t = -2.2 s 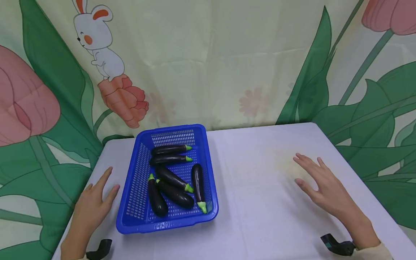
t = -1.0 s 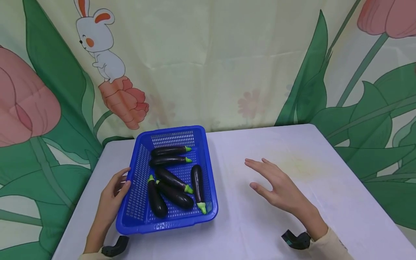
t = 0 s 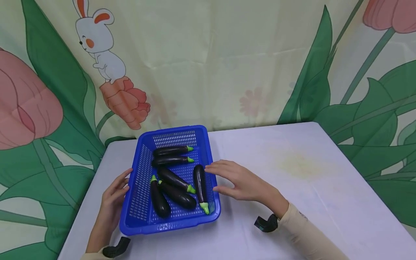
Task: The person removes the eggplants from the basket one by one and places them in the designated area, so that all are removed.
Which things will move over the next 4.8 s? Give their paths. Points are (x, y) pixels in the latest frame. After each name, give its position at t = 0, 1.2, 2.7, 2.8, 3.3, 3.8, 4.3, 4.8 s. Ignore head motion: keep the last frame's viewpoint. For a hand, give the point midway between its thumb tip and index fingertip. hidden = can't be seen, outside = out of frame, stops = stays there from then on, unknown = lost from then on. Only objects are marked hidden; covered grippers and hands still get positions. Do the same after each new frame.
dark purple eggplant: (201, 188) (201, 188) (199, 189) (200, 189) (197, 189) (188, 188) (188, 180) (190, 173)
right hand: (211, 181) (197, 191) (201, 196) (201, 196) (198, 196) (188, 193) (187, 184) (186, 177)

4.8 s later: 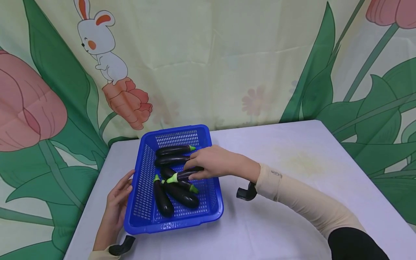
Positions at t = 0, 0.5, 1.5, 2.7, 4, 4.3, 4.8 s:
dark purple eggplant: (193, 173) (197, 171) (214, 165) (228, 155) (234, 161) stops
right hand: (189, 177) (192, 170) (211, 157) (229, 147) (236, 154) stops

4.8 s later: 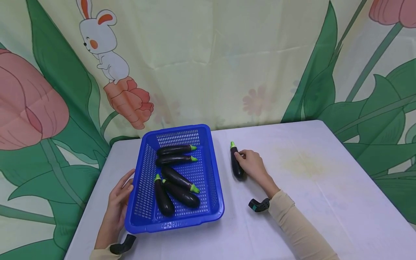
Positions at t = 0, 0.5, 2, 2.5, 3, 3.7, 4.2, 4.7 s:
dark purple eggplant: (237, 163) (230, 163) (218, 161) (224, 161) (233, 161) (235, 163) stops
right hand: (239, 154) (241, 150) (219, 156) (228, 154) (235, 155) (236, 155) (238, 151) (233, 148)

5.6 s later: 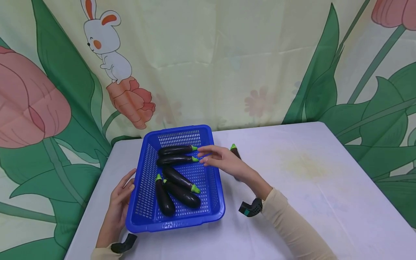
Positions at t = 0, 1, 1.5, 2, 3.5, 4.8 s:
dark purple eggplant: (181, 179) (181, 179) (181, 179) (181, 179) (179, 180) (185, 164)
right hand: (202, 155) (185, 172) (185, 177) (185, 183) (187, 186) (193, 170)

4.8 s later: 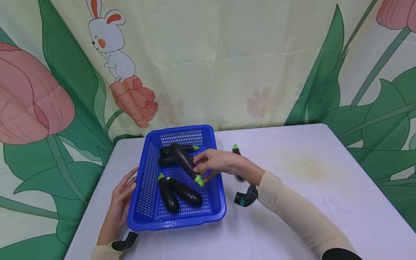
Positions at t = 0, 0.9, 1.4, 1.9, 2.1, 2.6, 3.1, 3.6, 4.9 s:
dark purple eggplant: (187, 163) (217, 154) (232, 154) (244, 154) (247, 155) (249, 159) stops
right hand: (195, 169) (226, 162) (241, 162) (251, 161) (253, 161) (255, 164) (254, 166) (254, 166) (248, 158)

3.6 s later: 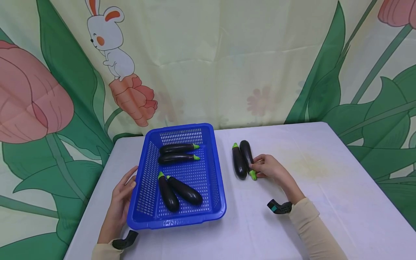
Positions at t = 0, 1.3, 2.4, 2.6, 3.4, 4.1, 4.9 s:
right hand: (254, 165) (248, 157) (198, 176) (193, 183) (187, 196) (189, 195) (188, 190)

